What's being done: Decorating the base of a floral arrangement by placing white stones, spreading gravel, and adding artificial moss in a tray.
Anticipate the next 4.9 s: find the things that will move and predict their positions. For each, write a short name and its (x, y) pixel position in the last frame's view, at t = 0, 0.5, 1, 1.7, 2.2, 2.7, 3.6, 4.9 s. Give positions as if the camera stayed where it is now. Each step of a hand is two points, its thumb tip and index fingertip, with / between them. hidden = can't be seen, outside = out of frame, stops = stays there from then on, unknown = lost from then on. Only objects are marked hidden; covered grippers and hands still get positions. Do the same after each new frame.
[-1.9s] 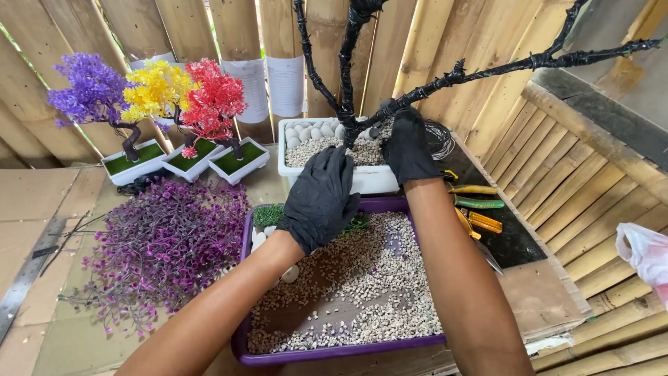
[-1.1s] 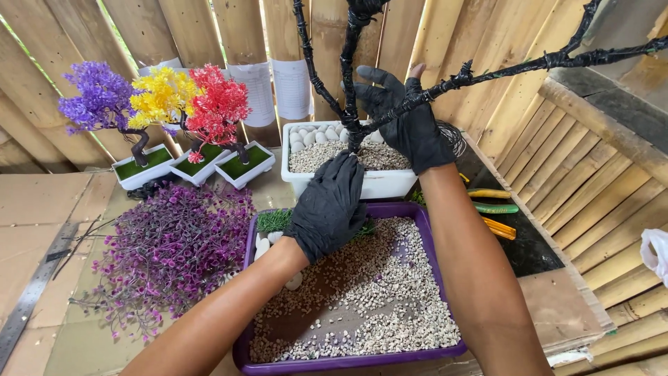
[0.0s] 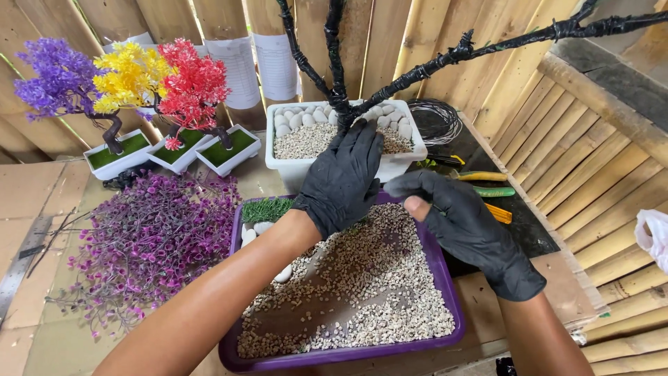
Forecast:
left hand: (375, 180)/(385, 134) (370, 183)/(375, 137) (342, 185)/(344, 140) (360, 195)/(359, 145) (361, 196)/(358, 142) (346, 184)/(339, 131) (347, 183)/(340, 129) (317, 184)/(318, 145)
right hand: (400, 201)/(388, 187) (411, 213)/(398, 198) (350, 180)/(359, 129) (361, 174)/(372, 115) (361, 175)/(354, 130) (356, 186)/(356, 134) (346, 187)/(349, 138) (388, 348)/(404, 344)

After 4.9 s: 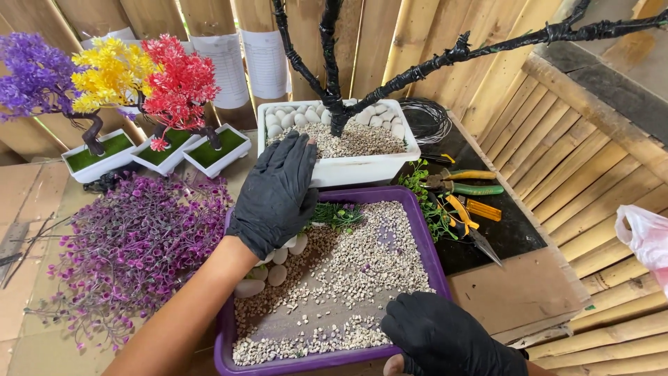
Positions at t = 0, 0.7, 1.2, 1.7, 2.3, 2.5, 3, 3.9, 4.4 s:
left hand: (312, 185)/(313, 146) (307, 180)/(299, 143) stops
right hand: (386, 348)/(402, 342) (380, 311)/(401, 327) (377, 207)/(393, 247) (401, 58)/(395, 90) (390, 82)/(375, 83) (397, 101)/(376, 99) (367, 185)/(371, 136) (347, 179)/(351, 127) (356, 166)/(358, 126)

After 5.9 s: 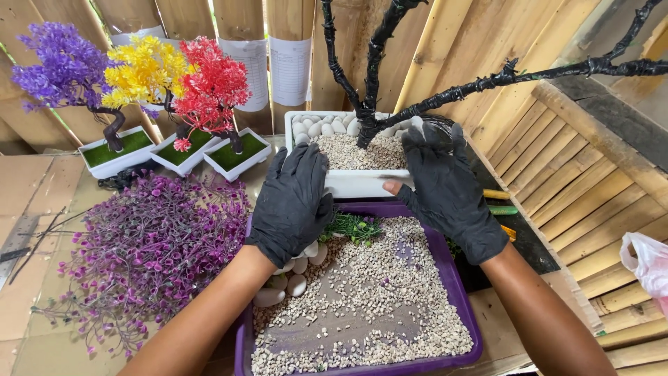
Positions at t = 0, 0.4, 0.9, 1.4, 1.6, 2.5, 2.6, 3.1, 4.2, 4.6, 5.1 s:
left hand: (329, 199)/(329, 153) (330, 198)/(329, 153) (330, 200)/(329, 154) (348, 183)/(351, 135) (351, 186)/(359, 148) (330, 189)/(337, 150) (312, 180)/(332, 155) (325, 182)/(334, 158) (325, 177)/(302, 130) (325, 172)/(288, 132) (329, 172)/(299, 129)
right hand: (381, 186)/(400, 135) (382, 180)/(401, 137) (376, 183)/(389, 141) (365, 187)/(376, 141) (369, 198)/(375, 149) (395, 216)/(400, 178) (407, 293)/(401, 268) outside/(435, 358) (383, 243)/(401, 281) (278, 100)/(280, 119) (295, 118)/(298, 121)

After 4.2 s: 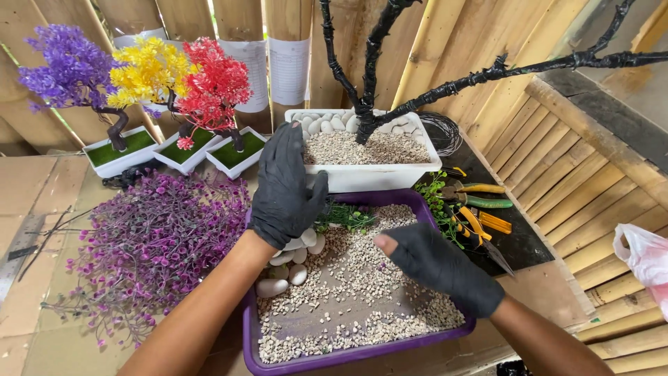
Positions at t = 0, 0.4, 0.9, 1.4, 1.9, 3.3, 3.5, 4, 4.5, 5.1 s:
left hand: (324, 172)/(301, 127) (323, 167)/(287, 129) (328, 167)/(298, 126) (326, 172)/(326, 135) (339, 177)/(327, 134) (327, 182)/(330, 130) (326, 177)/(325, 132) (337, 186)/(338, 139) (328, 191)/(331, 140) (329, 181)/(337, 136)
right hand: (381, 233)/(398, 271) (278, 98)/(280, 116) (294, 115)/(297, 118) (308, 145)/(306, 113) (406, 178)/(364, 148) (358, 154)/(353, 150) (357, 159)/(352, 150) (360, 150)/(352, 146) (359, 153)/(354, 147) (371, 142)/(361, 144)

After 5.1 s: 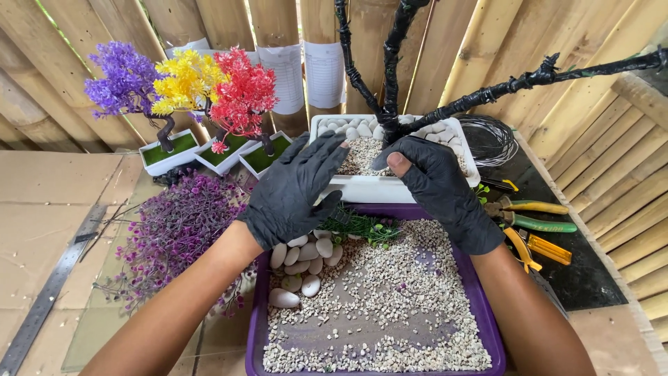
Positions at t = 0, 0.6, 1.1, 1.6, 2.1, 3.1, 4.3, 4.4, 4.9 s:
left hand: (345, 192)/(353, 146) (343, 193)/(349, 150) (349, 207)/(358, 152) (356, 195)/(366, 152) (354, 199)/(367, 155) (357, 201)/(362, 156) (387, 205)/(395, 162) stops
right hand: (385, 155)/(378, 156) (390, 152)/(381, 156) (382, 162)/(377, 153) (386, 186)/(384, 175) (371, 279)/(374, 239) (379, 162)/(378, 150) (392, 176)/(397, 158) (401, 197)/(411, 185) (388, 295)/(387, 269)

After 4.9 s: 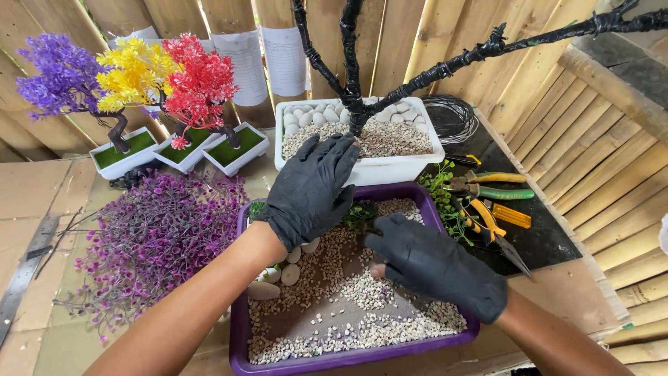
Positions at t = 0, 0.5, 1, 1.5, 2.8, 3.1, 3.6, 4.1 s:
left hand: (356, 187)/(361, 145) (350, 191)/(359, 152) (348, 191)/(357, 152) (351, 192)/(357, 153) (355, 200)/(367, 150) (380, 194)/(399, 145) (379, 188)/(396, 145) (370, 193)/(391, 151)
right hand: (366, 276)/(364, 251) (398, 331)/(397, 338) (416, 368)/(432, 335) (408, 327)/(434, 340) (377, 114)/(382, 126) (411, 118)/(403, 103) (410, 231)/(412, 210) (388, 216)/(373, 211)

